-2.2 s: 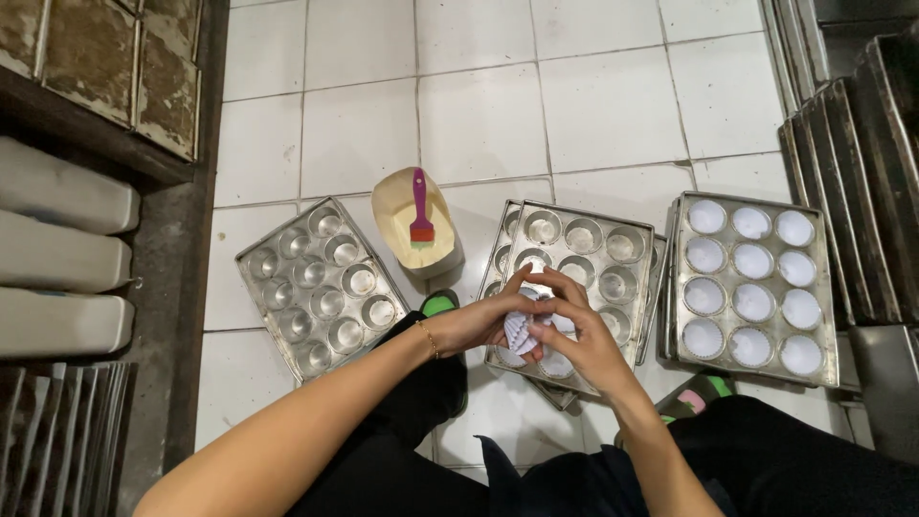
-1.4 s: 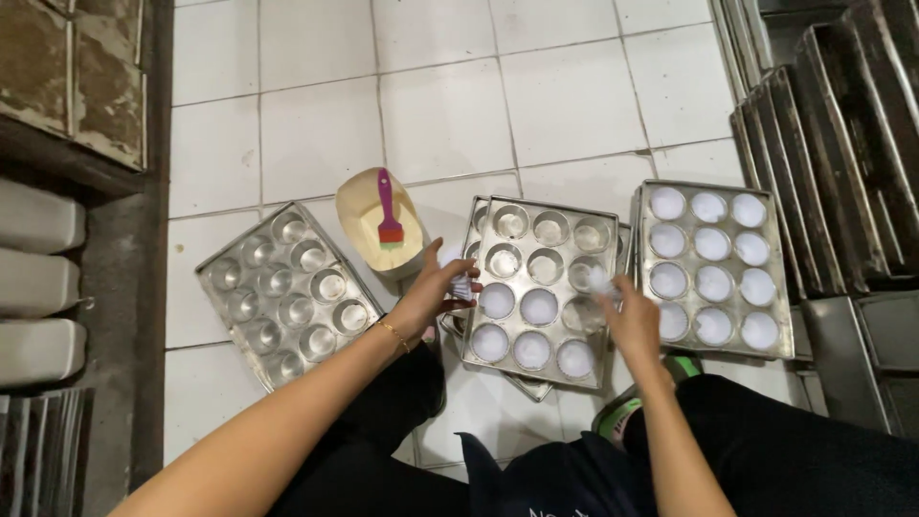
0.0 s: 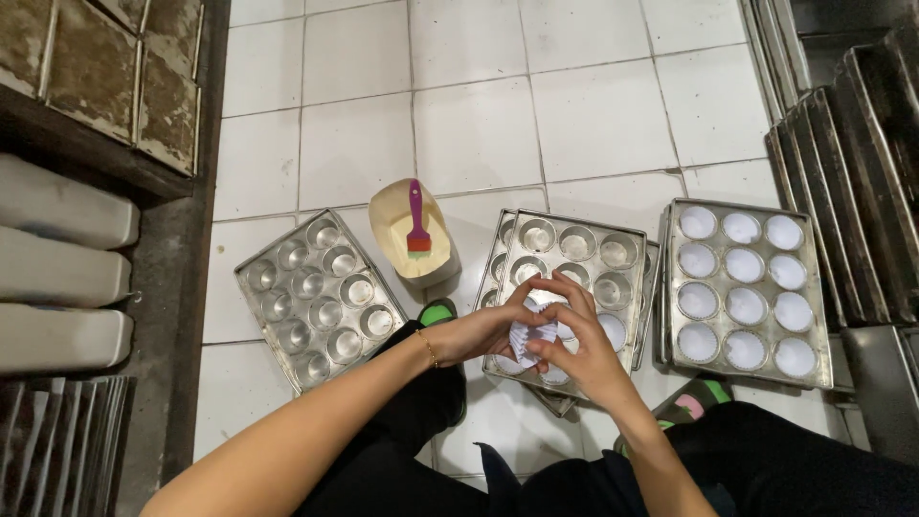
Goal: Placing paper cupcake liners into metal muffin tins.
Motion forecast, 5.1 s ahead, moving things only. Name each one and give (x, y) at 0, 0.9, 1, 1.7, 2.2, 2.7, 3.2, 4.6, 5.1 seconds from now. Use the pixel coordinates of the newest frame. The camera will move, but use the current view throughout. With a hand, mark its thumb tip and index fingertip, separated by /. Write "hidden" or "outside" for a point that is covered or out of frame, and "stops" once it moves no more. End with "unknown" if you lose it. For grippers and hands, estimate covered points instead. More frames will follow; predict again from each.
stack of white paper liners: (531, 335) (531, 309) (517, 296) (495, 294) (520, 309) (545, 329) (535, 306) (500, 304) (539, 324)
white paper cupcake liner: hidden (557, 315) (573, 316) (612, 296) stops
left hand: (540, 311)/(541, 279) (543, 325)/(547, 274) (537, 317)/(539, 272) (506, 296)/(496, 270) (521, 291)/(511, 269) (549, 324)/(570, 298) (537, 302)/(549, 274) (500, 275)/(496, 264) (539, 305)/(549, 272)
right hand: (528, 347)/(535, 332) (560, 324)/(557, 321) (588, 313)/(581, 307) (621, 327)/(605, 303) (592, 287)/(593, 280) (534, 348)/(547, 338) (560, 325)/(565, 321) (568, 295)/(568, 273) (524, 333)/(536, 319)

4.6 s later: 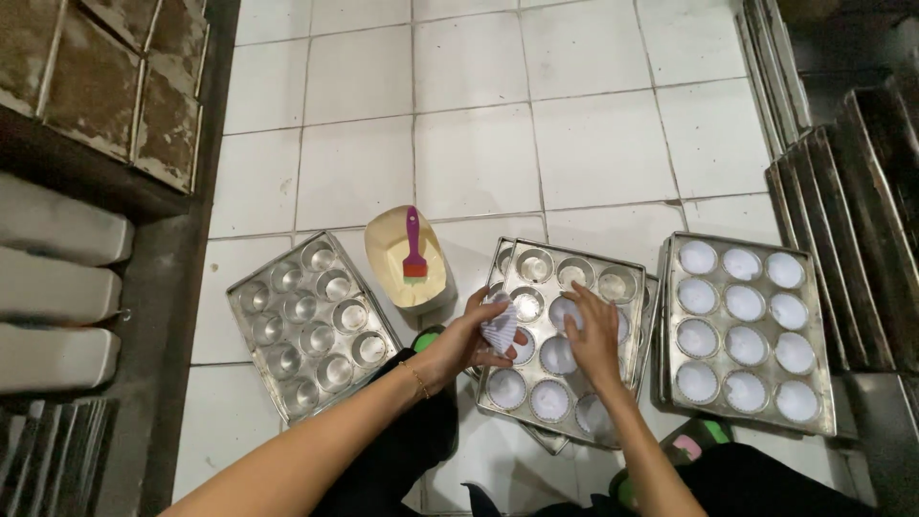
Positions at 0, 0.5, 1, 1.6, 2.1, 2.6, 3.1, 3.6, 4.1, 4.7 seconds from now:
stack of white paper liners: (498, 327) (537, 351) (530, 332) (526, 326) (453, 283) (467, 330) (502, 313) (514, 324) (528, 319) (575, 320)
white paper cupcake liner: hidden hidden hidden hidden (565, 309) (524, 298) (528, 285) stops
left hand: (498, 299)/(495, 286) (538, 333)/(548, 297) (538, 325)/(544, 296) (533, 327)/(535, 284) (468, 273)/(441, 259) (467, 302)/(464, 300) (496, 300)/(504, 285) (502, 298)/(524, 283) (530, 324)/(543, 292) (583, 365)/(580, 265)
right hand: (567, 317)/(567, 295) (522, 360)/(535, 345) (539, 338)/(542, 334) (548, 342)/(548, 330) (569, 321)/(573, 311) (540, 326)/(523, 305) (508, 330)/(515, 326) (526, 310)/(548, 281) (548, 309)/(539, 296) (576, 325)/(585, 326)

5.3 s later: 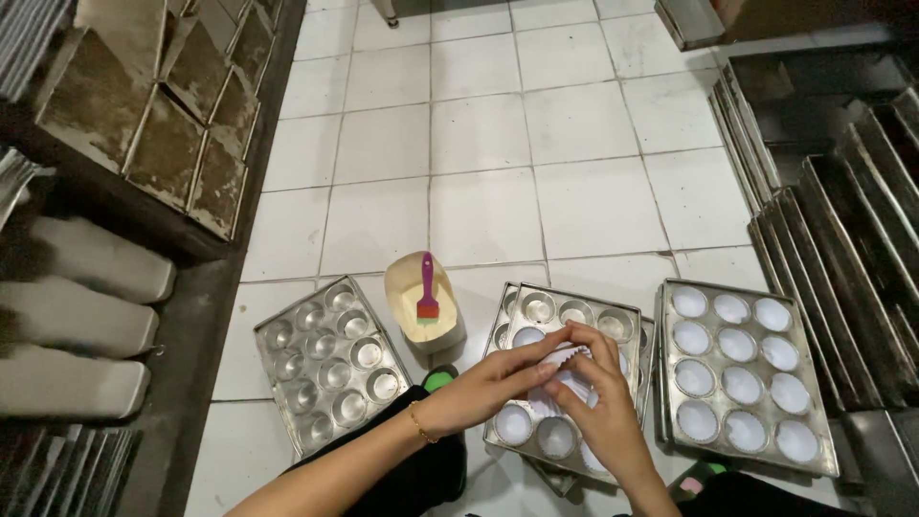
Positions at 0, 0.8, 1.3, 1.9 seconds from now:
stack of white paper liners: (560, 368) (550, 374) (531, 339) (527, 338)
white paper cupcake liner: hidden hidden (601, 337) (567, 339)
left hand: (547, 371)/(565, 331) (547, 360)/(562, 315) (526, 331)/(528, 321) (518, 327)/(519, 319)
right hand: (547, 385)/(556, 374) (560, 380)/(554, 365) (623, 341)/(619, 333) (572, 364)/(560, 352)

